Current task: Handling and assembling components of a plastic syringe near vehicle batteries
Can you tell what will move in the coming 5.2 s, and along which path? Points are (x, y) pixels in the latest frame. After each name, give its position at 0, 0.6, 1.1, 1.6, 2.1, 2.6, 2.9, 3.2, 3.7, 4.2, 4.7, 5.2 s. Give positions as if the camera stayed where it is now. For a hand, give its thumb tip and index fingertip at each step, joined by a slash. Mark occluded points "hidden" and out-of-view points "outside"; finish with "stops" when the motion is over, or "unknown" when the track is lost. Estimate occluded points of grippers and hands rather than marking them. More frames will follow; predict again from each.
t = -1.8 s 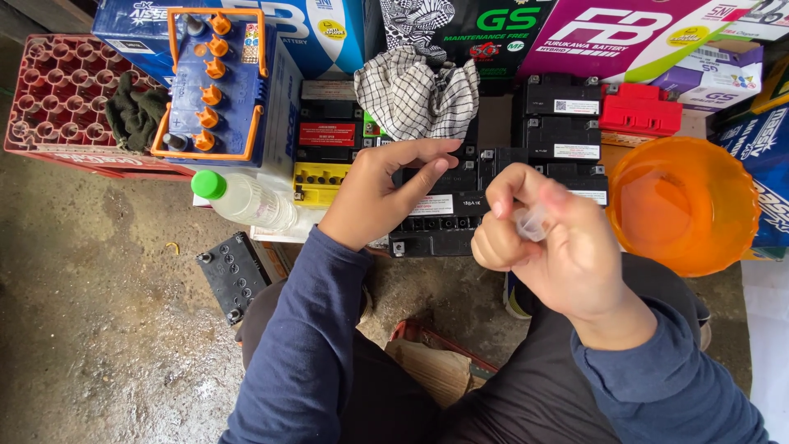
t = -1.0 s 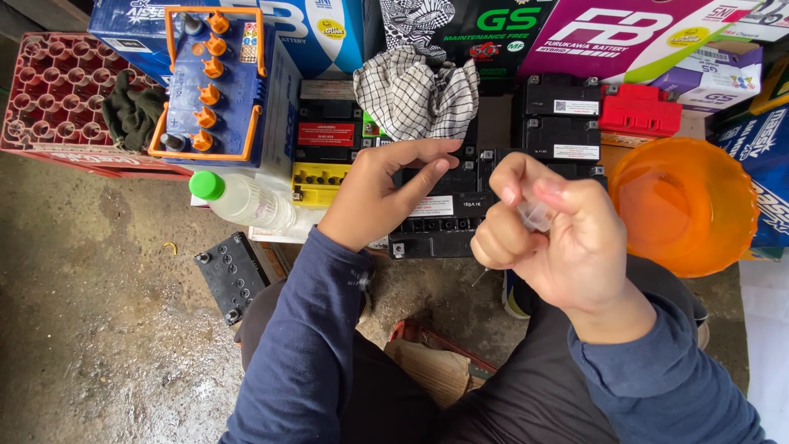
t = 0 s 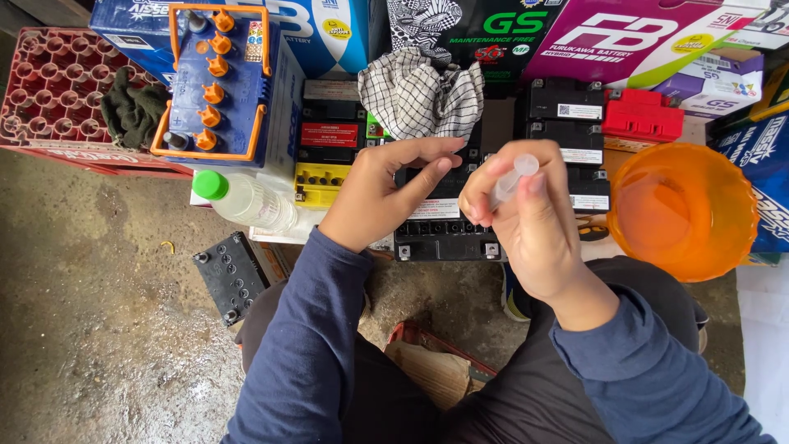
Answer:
clear plastic syringe: (505, 186) (519, 190) (443, 191) (431, 191) (414, 198) (407, 200) (409, 198) (411, 200) (408, 201) (409, 201) (410, 201) (404, 193)
left hand: (444, 169)/(457, 146) (427, 165)/(441, 138) (389, 173)/(401, 145) (385, 175)/(394, 148) (385, 181)/(397, 152) (392, 225)/(416, 198) (404, 227)/(415, 208) (404, 230)/(416, 210) (403, 232)/(417, 202) (402, 232)/(416, 203) (403, 231)/(417, 206) (400, 224)/(413, 195)
right hand: (533, 174)/(500, 168) (543, 187)/(532, 163) (460, 189)/(464, 165) (449, 189)/(450, 165) (424, 199)/(426, 176) (409, 208)/(410, 191) (414, 207)/(410, 190) (417, 207)/(411, 194) (414, 203)/(408, 184) (408, 203)/(406, 185) (410, 198)/(406, 179) (405, 196)/(409, 122)

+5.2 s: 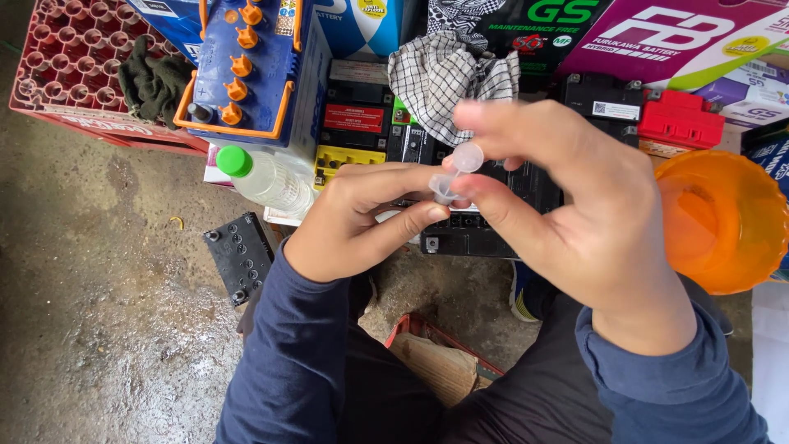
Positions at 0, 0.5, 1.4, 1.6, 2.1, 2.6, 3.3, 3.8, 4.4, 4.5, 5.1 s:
clear plastic syringe: (449, 184) (479, 234) (493, 279) (493, 281) (488, 283) (484, 287) (478, 274) (476, 260) (464, 177) (461, 171) (457, 174)
left hand: (436, 216)/(453, 186) (469, 274)/(481, 242) (479, 308)/(496, 277) (481, 309)/(499, 281) (474, 308)/(495, 277) (463, 310)/(487, 286) (463, 294)/(482, 273) (464, 280)/(483, 264) (446, 204)/(462, 175) (444, 197)/(459, 166) (442, 201)/(457, 169)
right hand: (453, 187)/(471, 107) (491, 264)/(489, 180) (509, 300)/(504, 256) (509, 305)/(506, 262) (504, 308)/(497, 271) (497, 307)/(486, 272) (489, 288)/(477, 258) (485, 274)/(476, 244) (468, 183)/(462, 147) (468, 172)/(459, 140) (464, 175)/(455, 143)

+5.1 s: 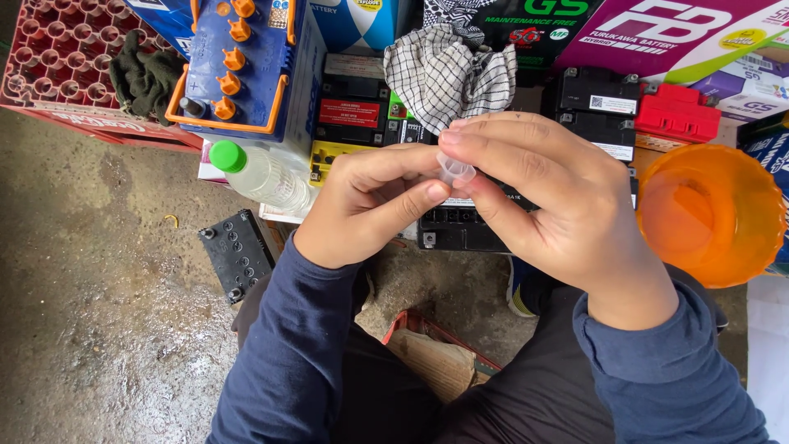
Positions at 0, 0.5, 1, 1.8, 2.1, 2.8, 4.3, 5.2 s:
clear plastic syringe: (454, 170) (450, 176) (448, 185) (446, 186) (449, 186) (436, 202) stops
left hand: (439, 197)/(454, 165) (436, 205)/(452, 175) (433, 212)/(450, 181) (436, 213)/(454, 178) (435, 214)/(454, 182) (433, 225)/(445, 198) (439, 219)/(453, 187) (436, 219)/(452, 192)
right hand: (461, 171)/(451, 139) (458, 187)/(448, 153) (454, 196)/(448, 128) (456, 189)/(492, 138) (469, 181)/(520, 134) (455, 206)/(444, 189) (462, 199)/(460, 186) (452, 205)/(444, 185)

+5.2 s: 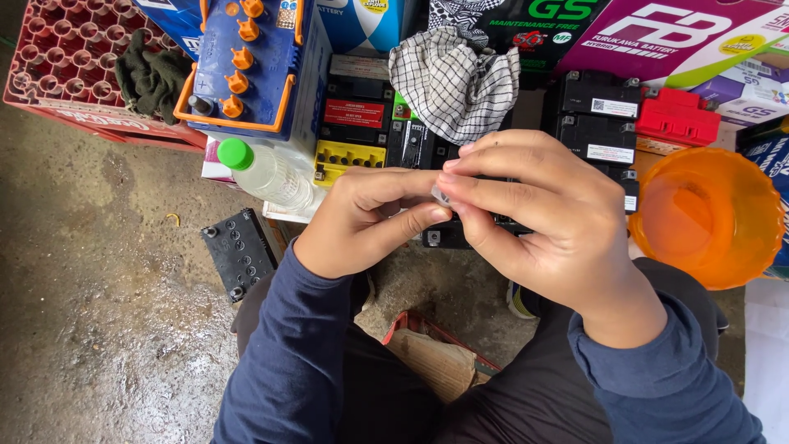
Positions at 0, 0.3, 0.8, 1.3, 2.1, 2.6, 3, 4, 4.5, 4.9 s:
clear plastic syringe: (441, 195) (439, 193) (437, 198) (437, 200) (446, 199) (448, 200) (448, 198) (458, 197) (468, 200) (488, 210)
left hand: (438, 217)/(454, 190) (438, 216)/(452, 187) (436, 221)/(451, 194) (437, 223)/(452, 193) (436, 224)/(453, 199) (436, 224)/(453, 198) (438, 225)/(454, 198) (441, 224)/(456, 199) (444, 225)/(462, 198) (454, 232)/(474, 203)
right hand: (455, 202)/(448, 182) (450, 198)/(447, 177) (450, 208)/(443, 189) (450, 209)/(443, 190) (454, 206)/(464, 183) (463, 208)/(529, 194) (465, 206)/(553, 192) (473, 191)/(537, 199) (490, 195)/(534, 203) (526, 205)/(555, 185)

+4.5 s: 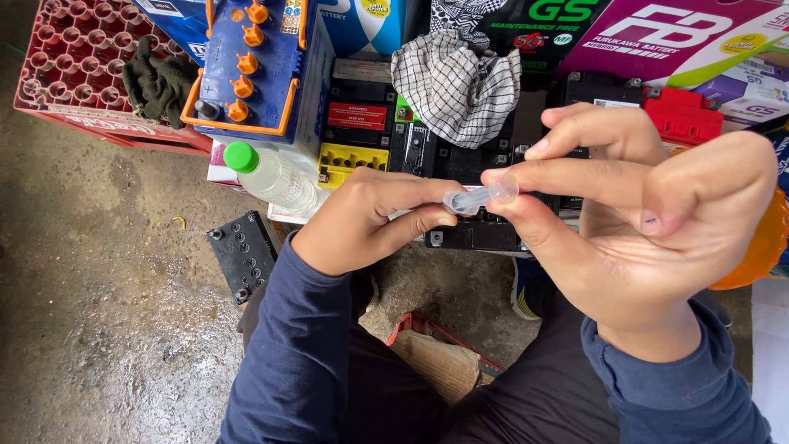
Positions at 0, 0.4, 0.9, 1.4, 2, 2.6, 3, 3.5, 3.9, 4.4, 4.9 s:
clear plastic syringe: (469, 200) (488, 208) (556, 248) (537, 261) (562, 211) (548, 220) (535, 231) (588, 196) (565, 146) (591, 146) (582, 162)
left hand: (446, 225)/(463, 197) (455, 232)/(475, 203) (518, 295)/(540, 261) (510, 302)/(527, 279) (443, 236)/(461, 164) (395, 167)/(402, 127) (403, 160)/(409, 124) (415, 151)/(423, 117) (438, 134)/(448, 106) (458, 149)/(472, 127) (462, 154)/(476, 132)
right hand: (491, 194)/(534, 201) (527, 204)/(555, 183) (568, 250)/(645, 148) (556, 244)/(577, 194) (540, 244)/(689, 119) (544, 242)/(609, 164) (546, 246)/(574, 205) (607, 198)/(641, 117) (607, 123)/(579, 65) (622, 139)/(591, 102) (613, 156)/(579, 128)

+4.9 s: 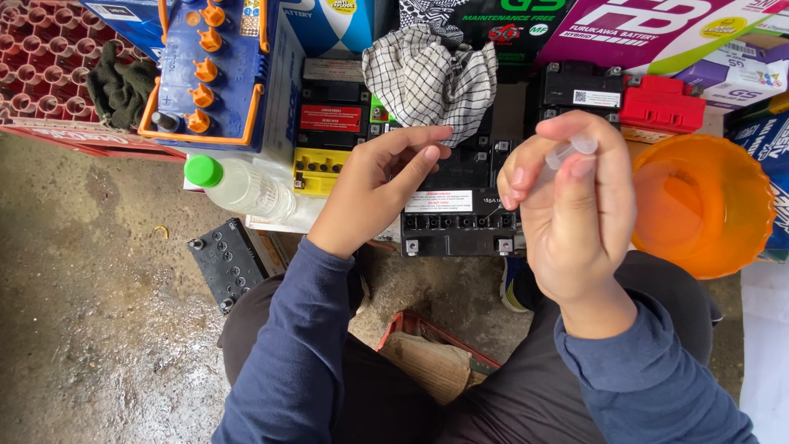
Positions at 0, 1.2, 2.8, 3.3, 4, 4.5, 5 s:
clear plastic syringe: (551, 164) (531, 184) (558, 159) (566, 155) (573, 156) (574, 165) (578, 174)
right hand: (581, 157)/(547, 129) (539, 181)/(510, 187) (575, 164)/(530, 191) (593, 159)/(537, 196) (602, 153)/(542, 199) (613, 159)/(545, 207) (629, 168)/(549, 218)

